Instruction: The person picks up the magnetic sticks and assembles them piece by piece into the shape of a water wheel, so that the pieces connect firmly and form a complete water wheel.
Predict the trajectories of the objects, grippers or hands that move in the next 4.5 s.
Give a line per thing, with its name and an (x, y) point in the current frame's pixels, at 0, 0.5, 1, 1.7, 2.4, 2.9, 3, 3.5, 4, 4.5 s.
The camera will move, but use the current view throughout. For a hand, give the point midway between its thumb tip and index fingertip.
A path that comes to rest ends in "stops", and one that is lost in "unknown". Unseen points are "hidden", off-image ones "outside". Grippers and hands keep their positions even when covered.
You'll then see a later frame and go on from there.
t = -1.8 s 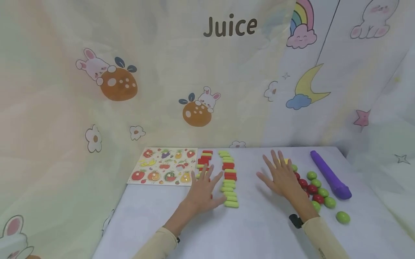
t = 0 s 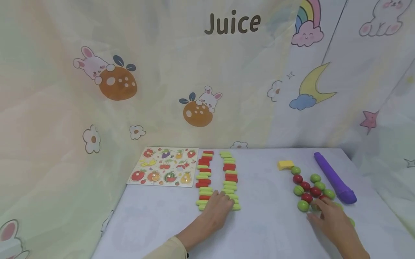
green magnetic ball: (303, 206) (295, 210) (261, 212) (259, 213) (259, 213) (258, 211) (258, 211) (257, 213) (253, 215) (255, 215)
light green magnetic stick: (235, 207) (237, 214) (241, 210) (247, 208) (251, 203) (252, 200) (252, 200) (251, 200) (255, 205) (261, 210)
light green magnetic stick: (235, 202) (235, 202) (235, 202) (234, 202) (235, 205) (248, 210) (248, 210) (244, 210) (244, 207) (250, 204)
left hand: (232, 212) (233, 216) (241, 210) (235, 204) (235, 206) (246, 210) (246, 209) (231, 199) (234, 201) (233, 203)
right hand: (313, 212) (296, 212) (261, 215) (259, 217) (260, 216) (259, 214) (260, 214) (258, 210) (255, 218) (262, 213)

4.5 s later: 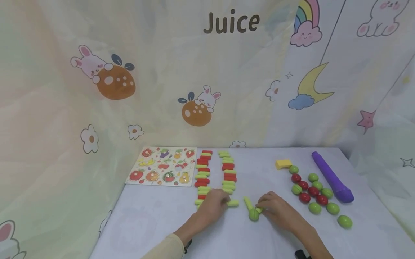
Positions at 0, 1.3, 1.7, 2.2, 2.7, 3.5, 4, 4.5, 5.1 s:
green magnetic ball: (254, 214) (254, 212) (252, 210) (251, 207) (251, 207) (252, 204) stops
light green magnetic stick: (259, 209) (264, 215) (263, 215) (261, 214) (262, 216) (256, 217) (253, 215) (246, 213) (245, 211)
light green magnetic stick: (248, 204) (259, 204) (262, 204) (261, 202) (261, 204) (261, 208) (262, 209) (260, 214) (259, 217)
light green magnetic stick: (232, 204) (244, 204) (246, 200) (246, 198) (246, 197) (254, 196) (258, 197) (262, 201) (262, 203)
light green magnetic stick: (230, 192) (229, 192) (230, 193) (241, 204) (240, 206) (243, 197) (246, 195) (251, 194) (252, 193)
light green magnetic stick: (229, 187) (229, 187) (229, 187) (229, 187) (231, 187) (231, 190) (241, 202) (242, 198) (243, 196)
left hand: (232, 203) (229, 192) (231, 197) (240, 205) (233, 193) (231, 191) (240, 201) (231, 189) (231, 191)
right hand: (261, 213) (264, 221) (261, 221) (259, 219) (263, 208) (262, 211) (262, 212) (265, 206) (257, 207)

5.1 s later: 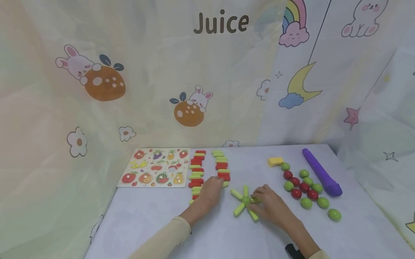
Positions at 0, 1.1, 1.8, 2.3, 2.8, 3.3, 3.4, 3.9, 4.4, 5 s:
light green magnetic stick: (253, 214) (254, 216) (252, 214) (251, 214) (251, 214) (251, 215) (251, 216) (251, 218) (248, 221) (245, 216)
light green magnetic stick: (226, 184) (238, 204) (236, 204) hidden hidden hidden hidden (229, 199) (229, 199) hidden
green magnetic ball: (306, 204) (306, 204) (306, 204) (305, 204) (303, 205) (274, 208) (271, 208) (270, 207) (269, 208) (269, 213)
left hand: (225, 190) (239, 206) (237, 203) (247, 205) (252, 207) (251, 206) (251, 206) (260, 205) (258, 204) (251, 203)
right hand: (251, 205) (251, 209) (265, 198) (306, 199) (303, 205) (276, 210) (273, 209) (270, 209) (269, 209) (298, 190)

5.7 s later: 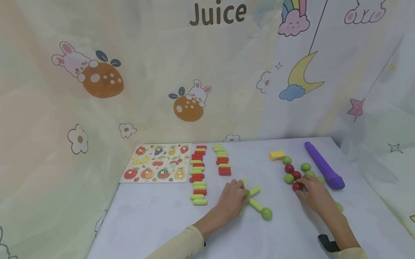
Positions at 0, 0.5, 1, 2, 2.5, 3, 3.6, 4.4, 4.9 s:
light green magnetic stick: hidden hidden hidden (237, 199) (236, 197) (236, 195) (239, 187) (241, 185) (244, 183)
light green magnetic stick: (242, 211) hidden hidden hidden hidden hidden (237, 197) (233, 191) (234, 187)
light green magnetic stick: (256, 206) (253, 208) (253, 209) (248, 209) (245, 209) (242, 207) (242, 208) (239, 205) (237, 200)
light green magnetic stick: (254, 191) (257, 194) (257, 196) (257, 200) (257, 202) (255, 204) (254, 205) (251, 203) (250, 204)
light green magnetic stick: (244, 183) (247, 185) (249, 185) (252, 188) (254, 190) (255, 192) stops
light green magnetic stick: hidden hidden hidden (244, 186) (245, 185) (248, 186) (249, 187) (249, 186) (252, 186)
green magnetic ball: (267, 214) (262, 218) (260, 220) (251, 223) (245, 222) (239, 220) (238, 221) hidden hidden
red magnetic ball: (297, 187) (271, 192) (268, 194) (269, 203) (268, 208) (266, 213) (265, 214) (261, 214) (256, 215)
green magnetic ball: (289, 178) (289, 178) (289, 178) (286, 180) (265, 186) (264, 187) (265, 190) (265, 191) (267, 195)
red magnetic ball: (296, 175) (296, 175) (296, 175) (296, 175) (296, 175) (296, 175) (296, 175) (281, 179) (260, 182)
left hand: (252, 199) (252, 199) (252, 199) (240, 199) (236, 198) (236, 195) (241, 201) (243, 211) (239, 207)
right hand: (299, 190) (273, 194) (271, 195) (287, 182) (267, 187) (266, 189) (272, 185) (284, 181) (260, 186)

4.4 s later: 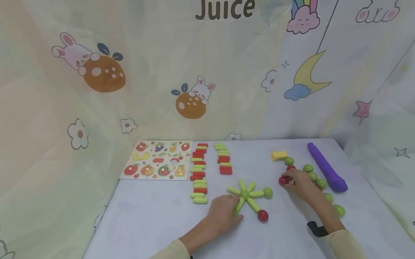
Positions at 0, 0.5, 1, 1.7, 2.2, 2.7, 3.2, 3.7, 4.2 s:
light green magnetic stick: (243, 185) (245, 183) (246, 183) (249, 184) (257, 186) (261, 189) (262, 196) stops
light green magnetic stick: (234, 191) (236, 187) (237, 186) (239, 186) (246, 183) (249, 182) (254, 186) stops
light green magnetic stick: (240, 205) (238, 201) (238, 200) (239, 199) (243, 193) (240, 189) stops
light green magnetic stick: (253, 204) (251, 204) (251, 205) (252, 206) (250, 203) (245, 201) (241, 200) stops
light green magnetic stick: (257, 194) (257, 195) (258, 196) (259, 197) (260, 202) (257, 203) (252, 207) stops
light green magnetic stick: (251, 186) (254, 187) (255, 188) (258, 189) (262, 193) (262, 197) (260, 204) stops
red magnetic ball: (263, 216) (258, 217) (257, 218) (256, 219) (248, 217) (239, 211) (232, 205) stops
green magnetic ball: (268, 193) (269, 197) (270, 199) (272, 203) (271, 211) (264, 216) (254, 222) stops
red magnetic ball: (283, 181) (263, 183) (265, 182) (267, 185) (274, 192) (275, 203) (270, 214) stops
red magnetic ball: (291, 168) (291, 168) (291, 168) (291, 168) (291, 168) (291, 170) (290, 175) (274, 196) (274, 193)
left hand: (244, 211) (240, 207) (240, 206) (240, 205) (250, 206) (243, 213) (236, 207) stops
right hand: (286, 183) (262, 186) (258, 189) (262, 191) (267, 197) (287, 174) (290, 178) (270, 203) (269, 199)

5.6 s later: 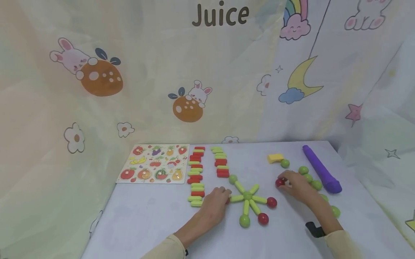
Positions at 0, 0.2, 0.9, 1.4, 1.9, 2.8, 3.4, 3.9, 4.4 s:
light green magnetic stick: (240, 187) (240, 188) (240, 188) (246, 191) (246, 191) (246, 191) (245, 190) (245, 191) (248, 186)
light green magnetic stick: (246, 208) (246, 208) (246, 209) (253, 212) (254, 212) (254, 212) (254, 212) (254, 212) (250, 206)
light green magnetic stick: (255, 207) (255, 207) (255, 209) (262, 211) (264, 213) (264, 213) (263, 212) (263, 212) (259, 208)
green magnetic ball: (233, 179) (233, 180) (234, 180) (238, 183) (238, 183) (238, 183) (239, 183) (238, 183) (244, 176)
red magnetic ball: (228, 201) (227, 201) (228, 201) (233, 206) (232, 206) (232, 206) (231, 202) (232, 201) (231, 190)
green magnetic ball: (244, 221) (245, 222) (245, 222) (254, 226) (254, 226) (254, 226) (254, 226) (254, 226) (246, 217)
red magnetic ball: (263, 219) (263, 219) (264, 220) (272, 223) (273, 223) (273, 223) (273, 223) (273, 223) (265, 221)
red magnetic ball: (280, 183) (264, 182) (263, 184) (265, 184) (268, 184) (267, 183) (268, 182) (268, 182) hidden
red magnetic stick: (223, 176) (223, 176) (223, 176) (223, 176) (227, 176) (233, 189) (233, 191) (234, 193) (237, 184)
left hand: (232, 202) (231, 202) (232, 202) (238, 206) (226, 183) (234, 196) (234, 202) (237, 198) (234, 191)
right hand: (282, 187) (263, 184) (259, 191) (257, 191) (252, 199) (251, 198) (247, 193) (245, 193) (253, 197)

